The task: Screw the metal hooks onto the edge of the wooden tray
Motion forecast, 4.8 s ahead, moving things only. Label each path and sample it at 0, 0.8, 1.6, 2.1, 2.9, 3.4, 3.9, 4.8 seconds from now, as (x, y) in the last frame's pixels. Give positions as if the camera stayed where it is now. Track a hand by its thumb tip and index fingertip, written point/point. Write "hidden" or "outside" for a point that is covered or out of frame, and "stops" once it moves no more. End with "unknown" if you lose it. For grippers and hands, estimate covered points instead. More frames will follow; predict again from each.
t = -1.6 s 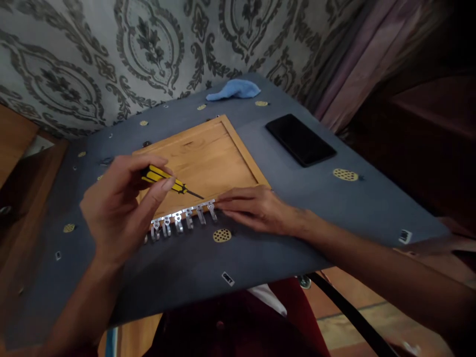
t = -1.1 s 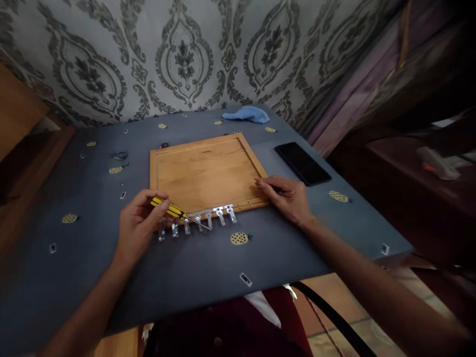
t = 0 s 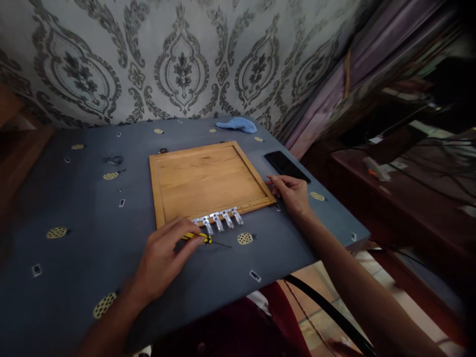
yellow and black screwdriver: (204, 239) (205, 201) stops
silver metal hook: hidden hidden hidden hidden hidden (110, 165) (111, 166) (123, 175)
left hand: (200, 234)/(202, 236) (196, 198)/(200, 198) (113, 171)/(105, 165) unknown
right hand: (270, 175)/(266, 180) (254, 188)/(248, 190) (233, 183)/(230, 192) stops

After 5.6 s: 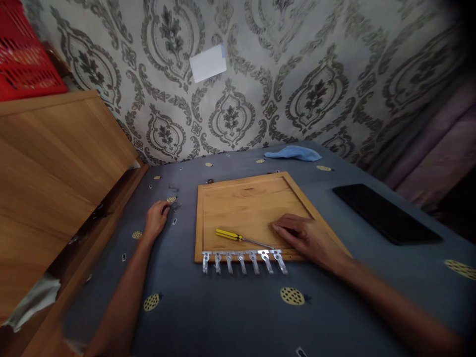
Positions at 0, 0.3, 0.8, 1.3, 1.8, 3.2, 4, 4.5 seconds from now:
silver metal hook: (179, 201) (178, 202) (190, 209) (191, 209) (184, 206) (269, 244) (270, 240) (282, 274)
right hand: (274, 226)/(272, 234) (275, 227)/(272, 235) (278, 224)/(278, 233) (298, 214)/(295, 220) (295, 216)/(291, 221) (273, 250)/(267, 253) (276, 242)/(265, 238) (293, 287)/(278, 281)

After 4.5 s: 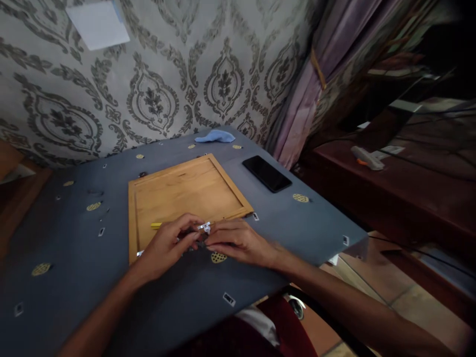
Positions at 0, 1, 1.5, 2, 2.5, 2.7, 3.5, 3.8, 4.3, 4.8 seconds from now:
silver metal hook: (203, 243) (220, 226) stops
left hand: (199, 233)/(204, 227) (217, 242)/(212, 225) (220, 241)/(214, 225) (220, 237)/(213, 226) (220, 239)/(213, 227) (221, 238)/(213, 227) (223, 237)/(214, 227) (223, 239)/(214, 227) (218, 242)/(210, 227) (217, 241)/(211, 228)
right hand: (210, 250)/(202, 250) (220, 235)/(225, 239) (221, 235)/(226, 240) (220, 235)/(224, 242) (231, 232)/(220, 227) (231, 235)/(218, 230) stops

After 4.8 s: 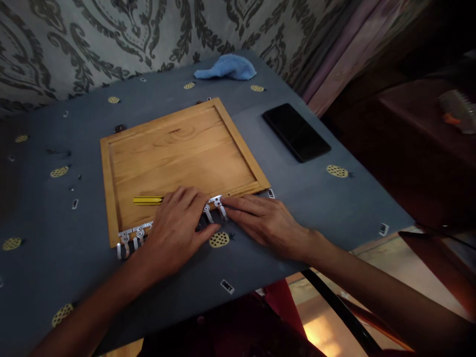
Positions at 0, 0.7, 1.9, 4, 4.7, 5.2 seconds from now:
left hand: (217, 223)/(211, 207) (215, 224)/(210, 207) (224, 220)/(214, 206) (81, 188)/(72, 180) (54, 198)/(60, 193) (77, 187)/(84, 182)

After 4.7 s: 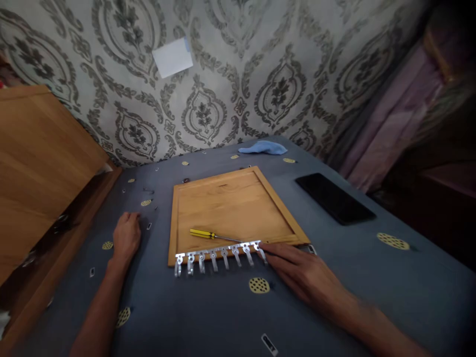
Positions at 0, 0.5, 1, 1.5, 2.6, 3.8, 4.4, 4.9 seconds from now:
yellow and black screwdriver: (213, 235) (213, 235) (213, 235) (213, 235) (213, 235) (215, 233) (218, 219) (264, 223)
small screw: hidden (164, 214) (250, 230) (261, 236) (262, 243) stops
left hand: (140, 217)/(142, 215) (161, 213)/(161, 211) (247, 224)/(245, 225) (258, 233)/(262, 237) (261, 240)/(257, 243) (208, 235)/(211, 228) (210, 213)/(209, 209) (257, 220)/(254, 214)

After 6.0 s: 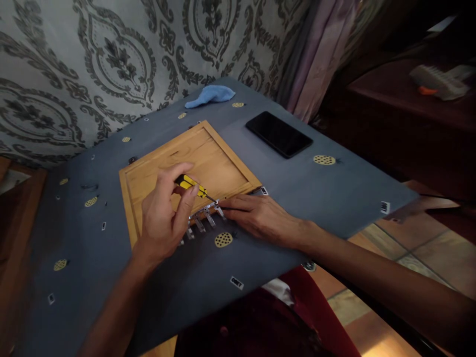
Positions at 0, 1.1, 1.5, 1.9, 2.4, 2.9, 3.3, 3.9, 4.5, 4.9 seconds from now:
left hand: (194, 188)/(192, 167) (194, 191)/(197, 170) (201, 188)/(197, 171) (201, 189)/(203, 173) (200, 188)/(201, 171) (207, 184)/(210, 166) (205, 182)/(213, 161) (210, 181)/(209, 162) (205, 180)/(204, 163) (202, 182)/(200, 164)

